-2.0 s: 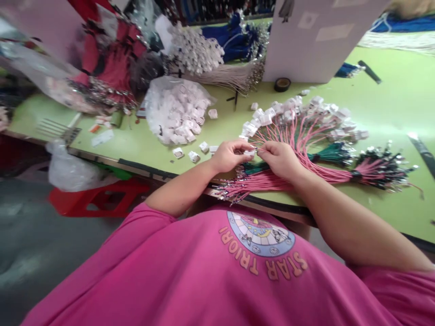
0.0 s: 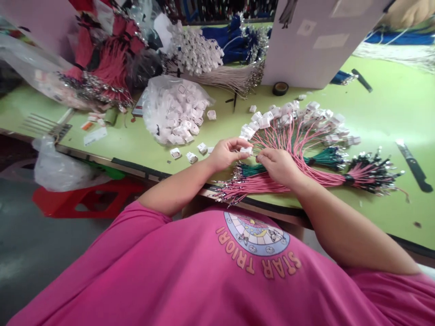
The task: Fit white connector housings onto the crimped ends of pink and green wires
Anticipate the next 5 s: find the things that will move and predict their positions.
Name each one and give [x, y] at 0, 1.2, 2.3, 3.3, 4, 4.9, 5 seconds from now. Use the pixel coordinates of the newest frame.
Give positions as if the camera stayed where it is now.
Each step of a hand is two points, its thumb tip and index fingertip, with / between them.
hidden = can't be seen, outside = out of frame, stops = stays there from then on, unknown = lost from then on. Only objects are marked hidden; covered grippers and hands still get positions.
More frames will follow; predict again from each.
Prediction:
white connector housing: [246, 150] [249, 152] [249, 151] [235, 153] hidden hidden hidden
white connector housing: hidden hidden hidden [227, 139] [240, 151] [243, 156] [244, 155]
green crimped wire: [256, 155] [258, 155] [258, 154] [248, 168] hidden hidden hidden
left hand: [253, 159]/[251, 149] [255, 158]/[256, 150] [255, 155]/[255, 148] [236, 140]/[240, 127] [242, 143]/[249, 148] [251, 163]/[253, 153] [251, 165]/[252, 152]
right hand: [260, 157]/[261, 166] [258, 157]/[261, 162] [257, 155]/[257, 159] [255, 169]/[252, 172] [255, 159]/[253, 161] [259, 158]/[259, 168] [259, 158]/[260, 168]

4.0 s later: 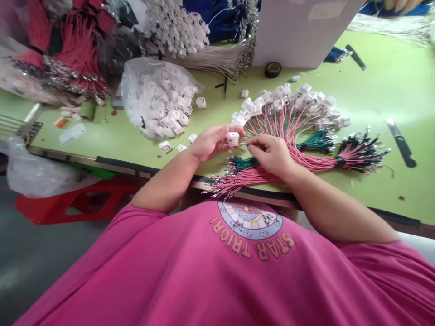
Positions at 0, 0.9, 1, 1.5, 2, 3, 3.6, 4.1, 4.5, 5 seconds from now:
bunch of pink crimped wires: [299, 157] [299, 157] [299, 157] [299, 157] [299, 157] [304, 158] [310, 160] [305, 158] [303, 157] [301, 159]
left hand: [235, 130]/[242, 135] [245, 151]/[246, 140] [245, 153]/[245, 140] [246, 154]/[243, 146] [246, 153]/[243, 143] [245, 144]/[241, 135] [244, 140]/[241, 133] [245, 138]/[242, 135] [248, 144]/[245, 142] [248, 145]/[243, 139]
right hand: [249, 146]/[247, 149] [253, 145]/[254, 155] [254, 145]/[254, 156] [251, 147]/[252, 156] [251, 147]/[248, 152] [251, 147]/[259, 151] [262, 138]/[260, 143] [257, 143]/[253, 146] [253, 145]/[248, 147] [250, 144]/[249, 148]

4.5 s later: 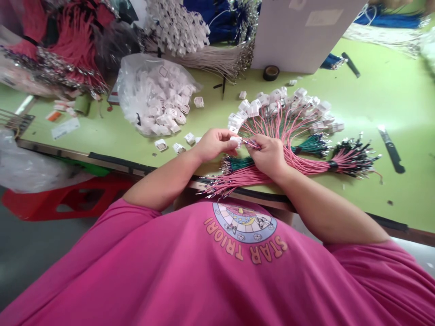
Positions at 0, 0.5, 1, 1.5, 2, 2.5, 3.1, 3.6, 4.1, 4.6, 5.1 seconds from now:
white connector housing: [198, 140] [198, 140] [198, 140] [200, 140] [202, 139] [229, 138] [232, 139] [236, 145] [231, 139] [233, 141] [235, 142]
left hand: [243, 145]/[240, 143] [244, 146]/[240, 140] [232, 132]/[234, 122] [228, 135]/[230, 117] [203, 145]/[205, 136] [237, 144]/[233, 136] [239, 146]/[234, 135] [244, 154]/[238, 143] [240, 145]/[232, 135] [242, 146]/[235, 137] [243, 151]/[235, 139]
right hand: [248, 146]/[244, 149] [246, 145]/[244, 150] [244, 158]/[239, 160] [242, 155]/[246, 159] [244, 151]/[245, 152] [248, 143]/[249, 145] [247, 143]/[248, 143] [247, 145]/[248, 147] [251, 149]/[253, 143] [250, 147]/[256, 148] [249, 146]/[255, 154]

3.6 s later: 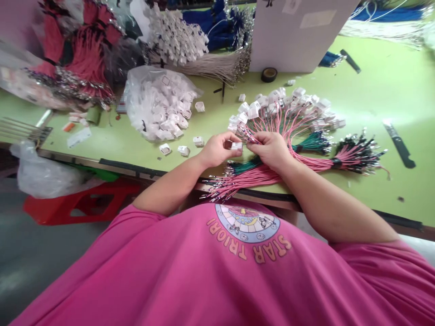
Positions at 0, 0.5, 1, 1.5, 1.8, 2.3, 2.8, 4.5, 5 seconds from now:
white connector housing: [237, 146] [231, 140] [233, 142] [234, 143] [235, 145] [239, 145] [236, 136] hidden hidden
left hand: [245, 155]/[238, 144] [240, 145]/[233, 136] [241, 147]/[235, 138] [243, 151]/[235, 140] [244, 152]/[236, 142] [249, 152]/[240, 143] [238, 141]/[239, 135] [207, 147]/[213, 137] [205, 147]/[215, 140]
right hand: [247, 146]/[249, 148] [251, 149]/[252, 143] [250, 148]/[256, 148] [249, 147]/[255, 153] [248, 147]/[256, 153] [248, 146]/[251, 154] [245, 156]/[245, 161] unknown

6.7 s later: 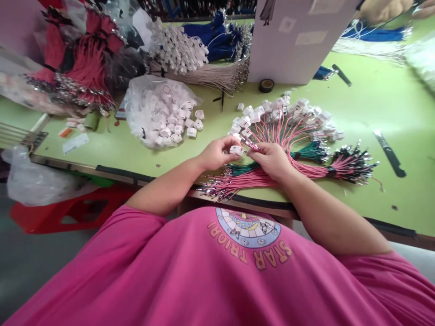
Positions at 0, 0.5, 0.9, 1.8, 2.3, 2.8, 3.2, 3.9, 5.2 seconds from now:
white connector housing: [236, 150] [238, 155] [232, 142] [235, 149] [239, 156] [237, 150] [238, 153] [239, 152] [233, 143]
left hand: [243, 159]/[239, 148] [244, 163]/[241, 155] [240, 149]/[238, 144] [242, 156]/[240, 146] [243, 166]/[242, 154] [246, 160]/[239, 148] [245, 162]/[240, 149] [244, 161]/[239, 148] [241, 150]/[235, 139]

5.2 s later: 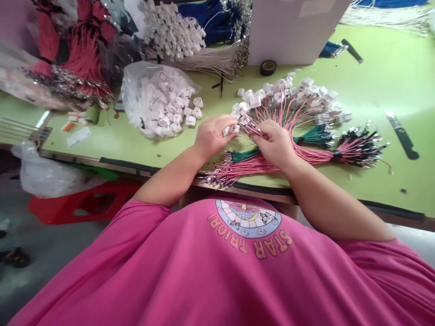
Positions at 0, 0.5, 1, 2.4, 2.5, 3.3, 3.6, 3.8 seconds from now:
white connector housing: [232, 129] [229, 138] hidden hidden hidden hidden hidden hidden
white connector housing: hidden [202, 121] [229, 136] [236, 142] [238, 144] [231, 150] [232, 140] [235, 136]
left hand: [242, 137]/[236, 126] [203, 97]/[214, 115] [234, 142]/[236, 132] [245, 152]/[245, 142] [245, 152]/[244, 144] [232, 159]/[236, 150] [237, 149]/[238, 139] [240, 143]/[241, 134]
right hand: [251, 136]/[255, 144] [245, 145]/[247, 148] [247, 143]/[255, 150] [243, 145]/[243, 152] [242, 145]/[238, 151] [243, 147]/[239, 149] [249, 139]/[245, 140] [249, 137]/[249, 143]

